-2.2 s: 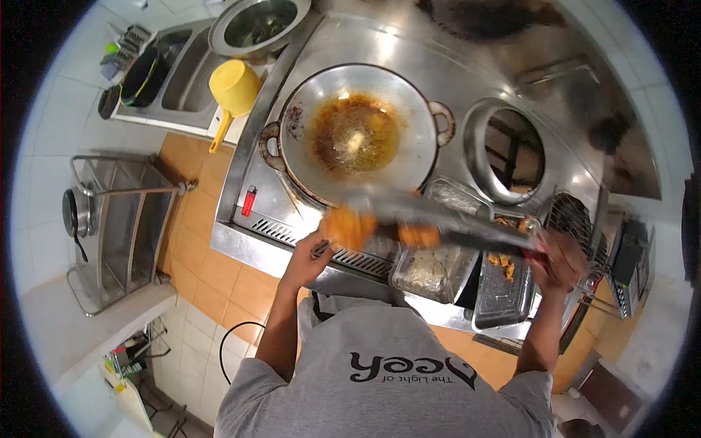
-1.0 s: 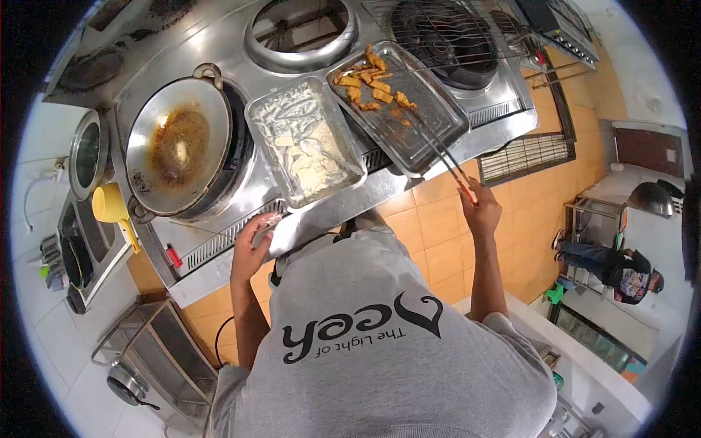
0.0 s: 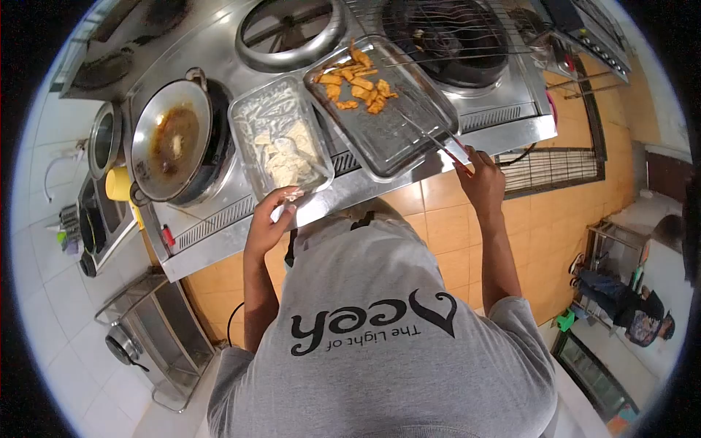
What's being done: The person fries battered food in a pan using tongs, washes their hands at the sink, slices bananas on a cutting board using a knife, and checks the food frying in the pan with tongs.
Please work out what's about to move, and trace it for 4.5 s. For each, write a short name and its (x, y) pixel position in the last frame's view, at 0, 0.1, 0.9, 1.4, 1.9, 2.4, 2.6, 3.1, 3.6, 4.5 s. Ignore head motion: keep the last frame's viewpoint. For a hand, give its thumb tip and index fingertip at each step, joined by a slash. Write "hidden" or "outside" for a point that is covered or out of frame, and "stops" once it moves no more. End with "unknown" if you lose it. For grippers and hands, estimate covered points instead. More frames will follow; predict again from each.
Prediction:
metal tongs with red handle: (436, 139) (429, 139) (396, 143) (390, 154) (380, 130) (378, 128) (378, 128) (386, 136) (397, 136) (395, 128)
pale battered slice: (262, 140) (262, 140) (261, 139) (270, 128) hidden hidden hidden (295, 119) hidden hidden
left hand: (292, 207)/(295, 189) (288, 206)/(290, 189) (248, 149)/(251, 135) (258, 139)/(260, 125) (262, 146)/(269, 120) (262, 138)/(260, 112) (261, 139)/(263, 113) (288, 125)/(290, 120) (290, 133)/(287, 131) (289, 130)/(285, 121)
right hand: (459, 163)/(468, 146) (455, 163)/(463, 145) (424, 181)/(437, 161) (404, 198)/(419, 179) (401, 168)/(419, 150) (397, 166)/(415, 147) (397, 171)/(416, 152) (399, 177)/(416, 156) (408, 179)/(428, 158) (410, 169)/(428, 150)

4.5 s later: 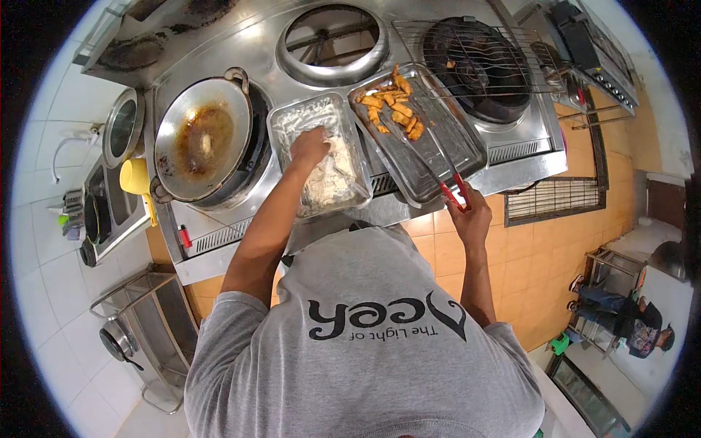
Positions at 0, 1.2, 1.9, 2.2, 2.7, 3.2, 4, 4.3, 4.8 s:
metal tongs with red handle: (436, 159) (422, 158) (429, 154) (426, 148) (425, 154) (426, 163) (230, 160) (204, 154) (196, 153)
left hand: (328, 147)/(323, 137) (209, 124)/(200, 117) (208, 118)/(207, 108) (202, 112)/(199, 97) (216, 77)/(211, 60) (325, 144)/(325, 127) (292, 185)/(289, 171) (250, 224)/(245, 214) (227, 238)/(222, 229)
right hand: (447, 198)/(464, 182) (438, 198)/(454, 181) (445, 192)/(462, 176) (444, 189)/(457, 170) (437, 186)/(454, 169) (443, 200)/(457, 182) (282, 185)/(296, 175) (228, 151)/(260, 153) (212, 149)/(241, 149)

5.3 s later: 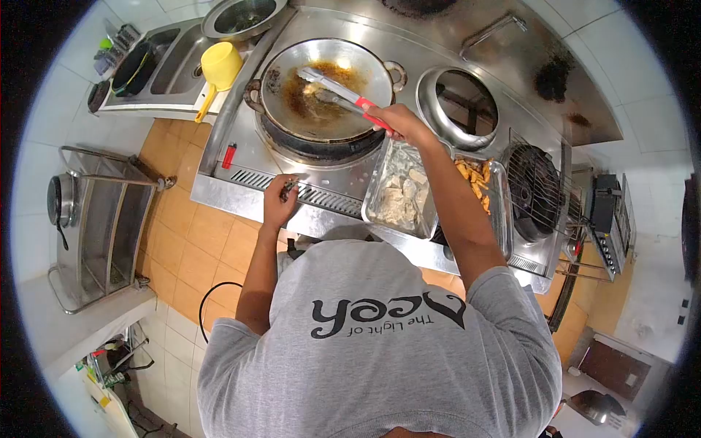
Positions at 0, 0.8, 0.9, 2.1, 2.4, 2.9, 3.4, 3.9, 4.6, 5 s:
metal tongs with red handle: (342, 94) (332, 100) (332, 102) (336, 108) (339, 104) (337, 103) (331, 101) (346, 91) (346, 89) (334, 95)
light golden battered piece: (310, 90) (310, 90) (310, 90) (310, 90) (315, 103) (304, 103) (299, 101) (311, 99) stops
right hand: (363, 106)/(378, 128) (352, 123)/(372, 124) (350, 123)/(369, 124) (360, 119)/(383, 122) (374, 116)/(393, 130) (375, 112)/(392, 133) (370, 110)/(384, 131) (377, 99)/(392, 122) (378, 97)/(399, 120) (361, 101)/(384, 119)

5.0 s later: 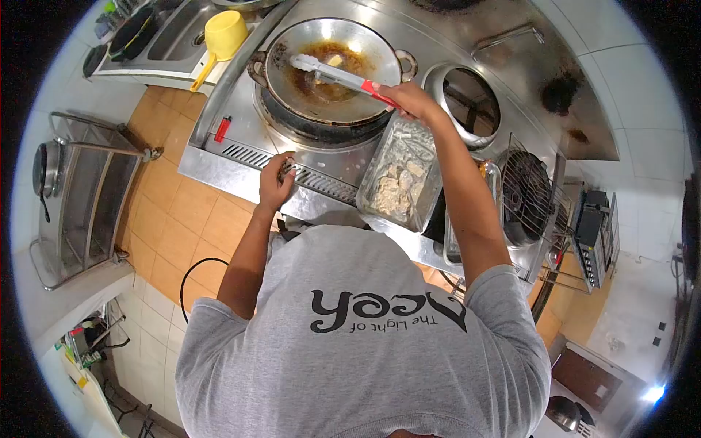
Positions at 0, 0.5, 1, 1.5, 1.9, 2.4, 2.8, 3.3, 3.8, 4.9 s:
metal tongs with red handle: (342, 77) (383, 72) (365, 65) (462, 258) (470, 247) (470, 236) (479, 216) stops
light golden battered piece: (322, 79) (340, 77) (340, 77) (340, 77) (340, 77) (340, 77) (340, 77) (340, 77) hidden hidden
left hand: (293, 171)/(292, 155) (294, 169)/(293, 154) (292, 170)/(292, 155) (314, 177)/(320, 167) (347, 163)/(370, 169) (224, 214)/(262, 195) (112, 217)/(131, 199) (93, 197)/(103, 185) (107, 60)/(121, 54) outside/(193, 1)
right hand: (373, 86)/(393, 108) (418, 90)/(427, 115) (414, 99)/(421, 116) (457, 284)/(469, 283) (473, 275)/(487, 275) (477, 268)/(494, 266) (340, 176)/(353, 161) (142, 133)/(142, 124) outside outside/(183, 7)

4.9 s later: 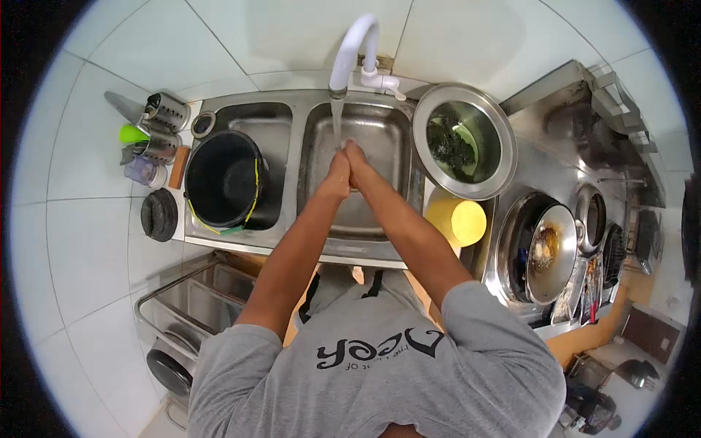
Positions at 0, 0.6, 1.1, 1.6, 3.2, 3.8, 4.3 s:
left hand: (345, 142)/(356, 146) (341, 154)/(345, 159) (327, 160)/(336, 161) (332, 159)/(335, 162) (333, 147)/(345, 144) (319, 121)/(327, 118) (316, 176)/(331, 171)
right hand: (347, 139)/(335, 151) (354, 155)/(339, 154) (337, 156)/(332, 164) (342, 163)/(341, 169) (334, 141)/(340, 140) (397, 60)/(393, 64) (323, 168)/(312, 181)

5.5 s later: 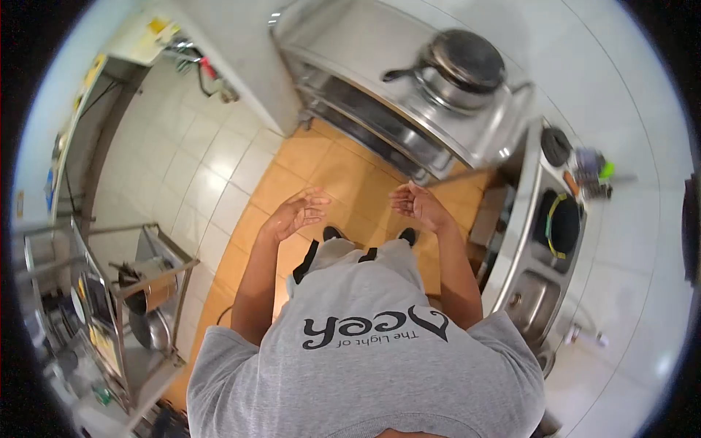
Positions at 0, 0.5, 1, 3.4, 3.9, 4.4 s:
left hand: (309, 189)/(321, 192) (237, 154)/(249, 156) (190, 183)/(191, 184) (149, 381)/(153, 379) (147, 389)/(151, 388) (147, 390)/(149, 387)
right hand: (409, 182)/(398, 192) (279, 155)/(281, 154) (228, 171)/(236, 171) (158, 365)/(158, 358) (147, 372)/(153, 363) (153, 366)/(164, 360)

